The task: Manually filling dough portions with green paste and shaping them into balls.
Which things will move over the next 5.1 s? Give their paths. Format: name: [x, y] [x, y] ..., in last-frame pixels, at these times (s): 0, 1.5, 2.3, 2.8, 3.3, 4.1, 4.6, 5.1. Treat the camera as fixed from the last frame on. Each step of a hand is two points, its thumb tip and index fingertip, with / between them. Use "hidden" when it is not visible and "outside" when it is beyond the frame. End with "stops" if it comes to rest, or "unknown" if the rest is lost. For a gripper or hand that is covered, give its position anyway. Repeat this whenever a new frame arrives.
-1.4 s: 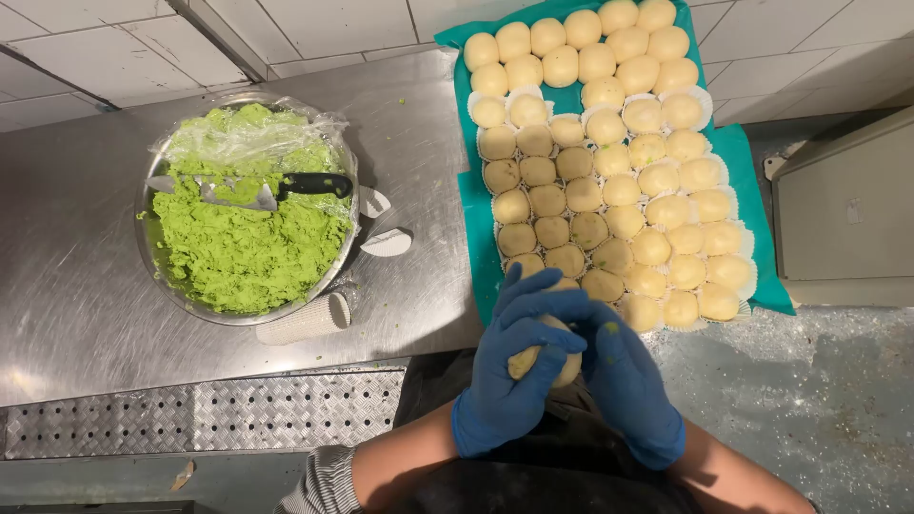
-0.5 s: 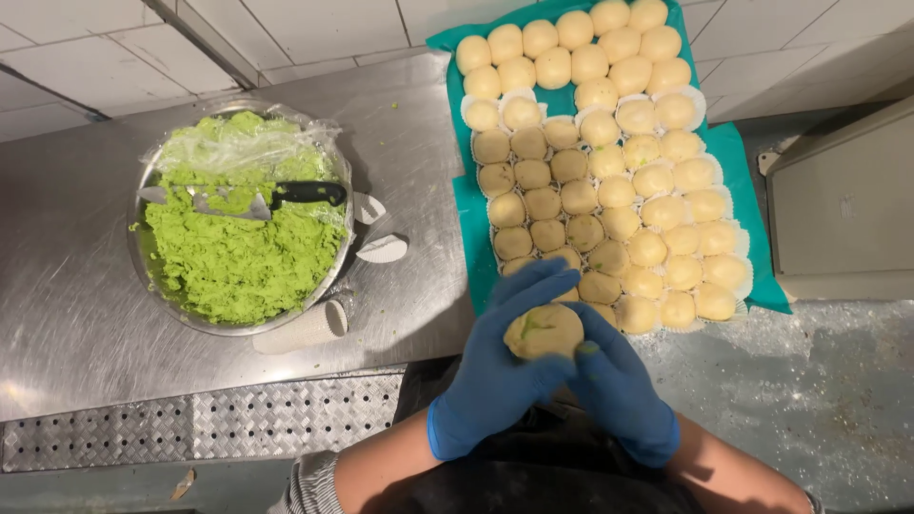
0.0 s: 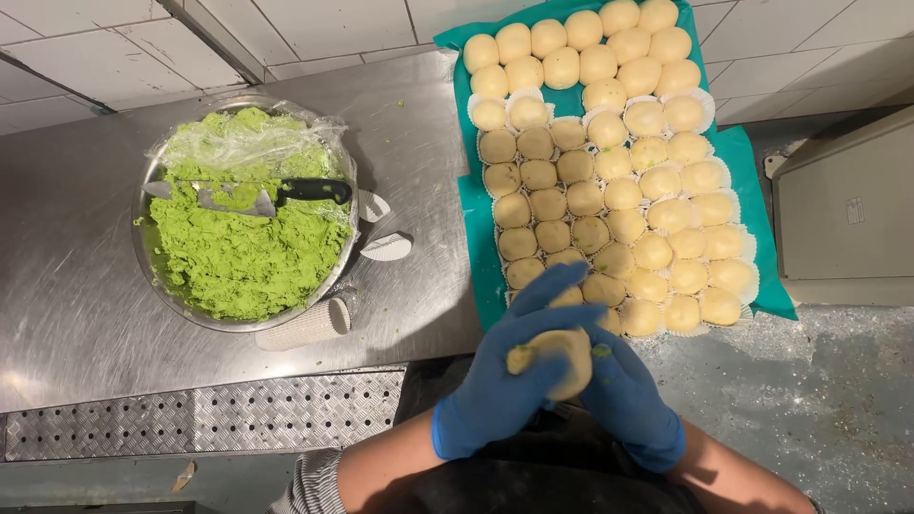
green-flecked dough ball: [554, 361] [531, 349] [516, 390] [538, 350] [552, 325] [608, 335] [608, 326] [563, 291]
small stack of white paper liners: [387, 247] [387, 247] [387, 247] [387, 247] [387, 247] [471, 258] [414, 245] [377, 257]
left hand: [584, 367]/[598, 316] [510, 296]/[572, 282] [402, 296]/[534, 240] [424, 295]/[556, 228] [476, 267]/[463, 217] [450, 258]/[443, 255] [398, 238]/[386, 234] [513, 289]/[538, 275]
right hand: [607, 350]/[566, 328] [540, 336]/[550, 327] [506, 418]/[505, 376] [479, 426]/[472, 396] [541, 332]/[540, 305] [585, 333]/[569, 307] [632, 279]/[574, 292] [591, 289]/[549, 252]

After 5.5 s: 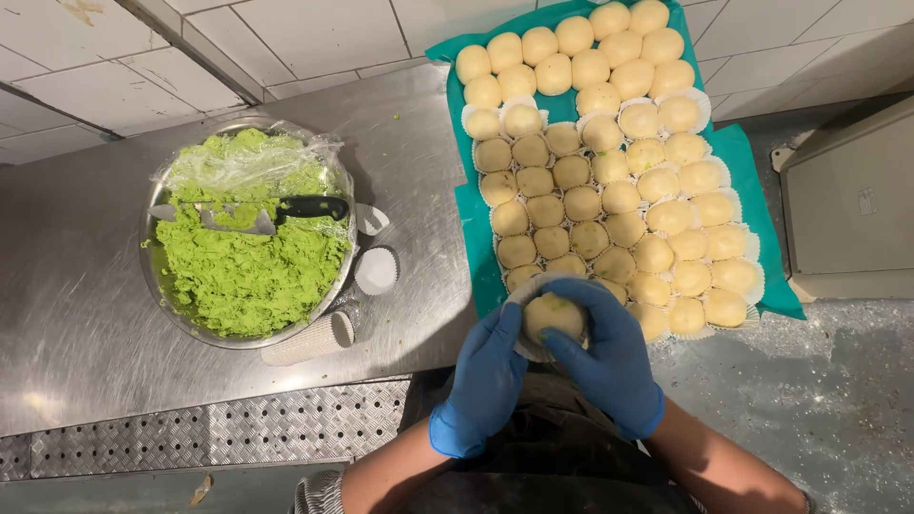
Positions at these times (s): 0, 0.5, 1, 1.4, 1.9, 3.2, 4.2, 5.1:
green-flecked dough ball: [553, 318] [533, 297] [567, 101] stops
pale dough portion: [598, 101] [598, 101] [600, 96] [600, 93] [601, 90] [632, 95] [426, 322] [404, 326]
dough ball in paper liner: [601, 134] [601, 134] [601, 134] [601, 134] [601, 134] [601, 134] [593, 116] [614, 109]
single white paper liner: [527, 326] [517, 288] [551, 110] [547, 111] [565, 106] stops
left hand: [510, 304]/[550, 281] [525, 311]/[518, 273] [429, 334]/[424, 306] [413, 344]/[411, 318] [410, 346]/[407, 320] [424, 340]/[425, 316] [383, 321]/[425, 294] [377, 334]/[410, 305]
right hand: [549, 338]/[558, 290] [544, 317]/[543, 263] [571, 95]/[584, 81] [556, 121]/[545, 106] [592, 100]/[607, 86] [638, 86]/[645, 82] [578, 137]/[595, 104] [623, 101]/[621, 95]

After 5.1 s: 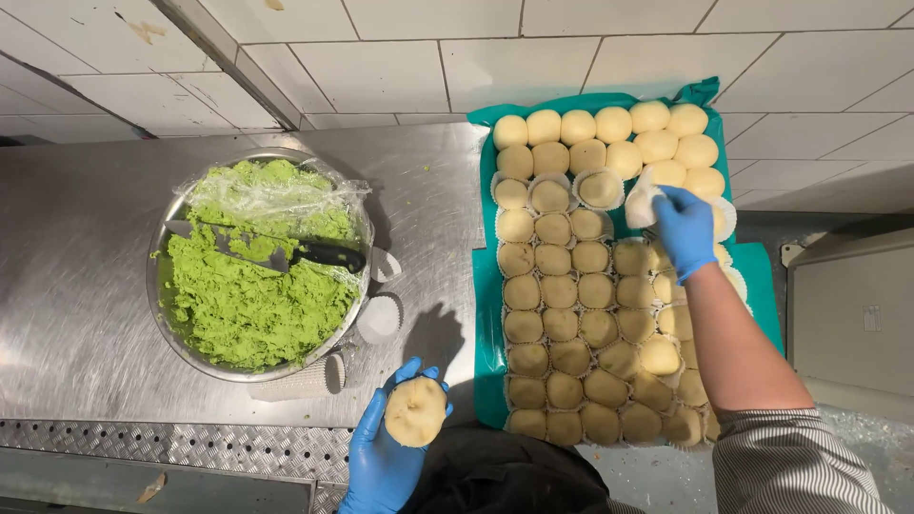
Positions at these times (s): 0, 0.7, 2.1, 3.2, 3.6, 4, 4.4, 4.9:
pale dough portion: [414, 411] [418, 415] [462, 416] [335, 437] [306, 438] [294, 433] [275, 424] [277, 425]
dough ball in paper liner: [646, 203] [629, 227] [622, 220] stops
left hand: [378, 393]/[416, 366] [381, 397]/[420, 368] [430, 427]/[435, 375] [313, 426]/[326, 405] [285, 440]/[293, 409] [262, 434]/[272, 411] [243, 430]/[246, 410] [244, 417]/[243, 409]
right hand: [656, 198]/[655, 191] [629, 210]/[633, 207] [477, 406]/[481, 387] [321, 454]/[327, 420] [316, 436]/[317, 421] [310, 427]/[304, 413] [307, 414]/[302, 407] [305, 428]/[281, 404]

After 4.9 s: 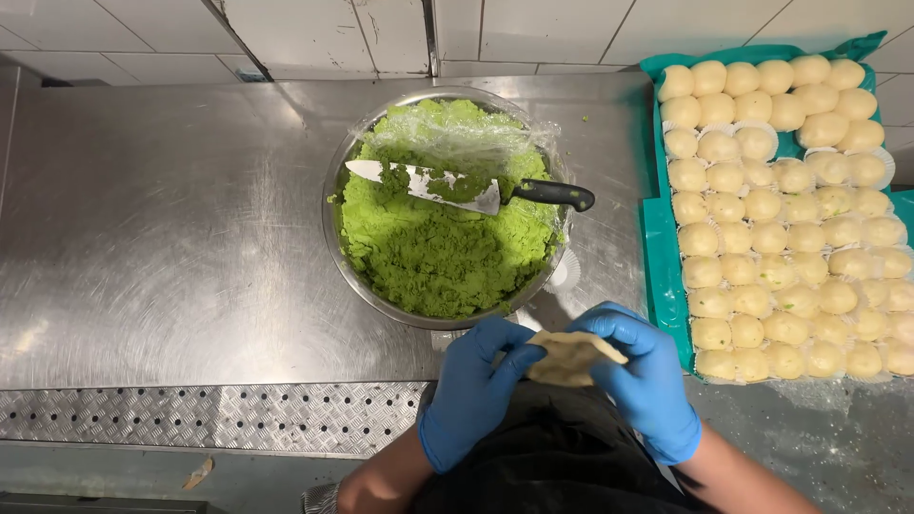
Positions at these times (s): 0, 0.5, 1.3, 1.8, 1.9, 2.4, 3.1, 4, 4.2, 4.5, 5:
pale dough portion: [573, 358] [516, 356] [413, 345] [417, 339] [414, 340] [406, 339] [400, 349] [426, 316] [447, 296] stops
black-handled kitchen knife: [471, 188] [471, 188] [558, 187] [617, 186] [605, 190] [576, 204] [471, 192] stops
left hand: [536, 352]/[527, 345] [526, 365]/[540, 322] [370, 344]/[402, 320] [372, 338]/[406, 315] [369, 338]/[403, 315] [358, 339]/[394, 314] [352, 351]/[387, 325] [384, 312]/[415, 287] [407, 289]/[443, 265] [440, 289]/[445, 260] [444, 291]/[440, 264]
right hand: [596, 362]/[574, 338] [525, 354]/[517, 338] unknown

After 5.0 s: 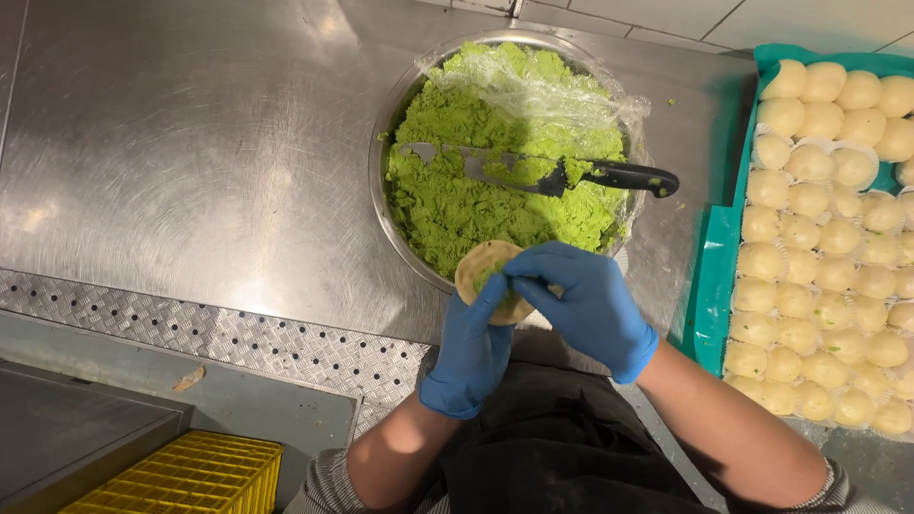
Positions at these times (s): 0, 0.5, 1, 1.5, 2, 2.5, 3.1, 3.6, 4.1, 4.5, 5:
pale dough portion: [494, 281] [476, 284] [496, 301] [468, 299] [592, 348] [721, 385] [811, 415] [840, 447] [838, 441] [880, 452] [878, 437]
left hand: [493, 279]/[490, 246] [472, 285]/[471, 256] [492, 304]/[495, 267] [464, 302]/[466, 270] [592, 360]/[610, 321] [731, 405]/[746, 376] [864, 420]/[865, 405] [877, 448]/[875, 444] [883, 450]/[881, 422] outside outside
right hand: [521, 285]/[514, 266] [551, 257]/[545, 237] [581, 264]/[594, 261] [593, 311]/[572, 285] [641, 379]/[640, 360] [763, 416]/[789, 393] [846, 418]/[838, 398] [860, 444]/[854, 416] [864, 447]/[878, 438] [871, 447]/[879, 434] [879, 460]/[907, 449]

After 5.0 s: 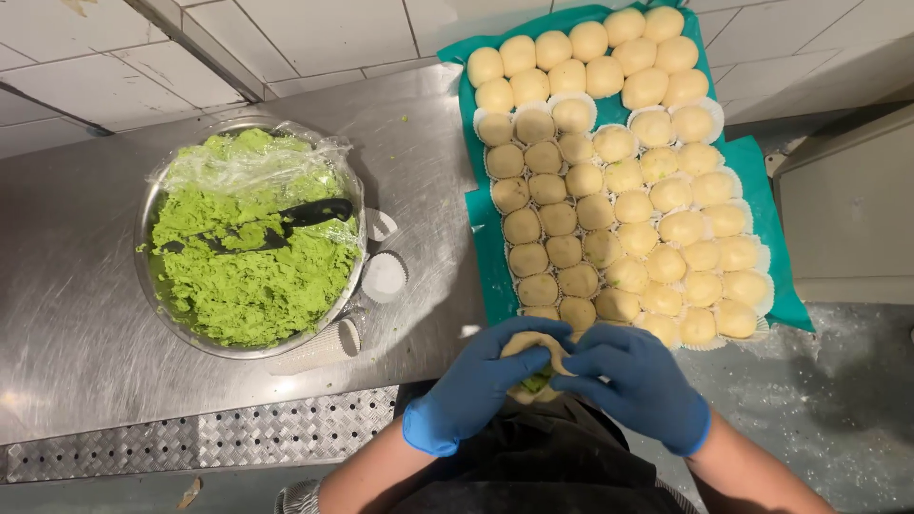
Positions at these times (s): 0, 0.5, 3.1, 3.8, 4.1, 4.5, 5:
pale dough portion: [536, 367] [547, 354] [531, 325] [555, 351] [545, 393] [540, 390] [550, 376]
right hand: [559, 385]/[572, 367] [572, 355]/[582, 349] [553, 342]/[568, 336] [562, 385]/[586, 358] [546, 419]/[555, 383] [541, 408]/[564, 394] [538, 408]/[561, 372]

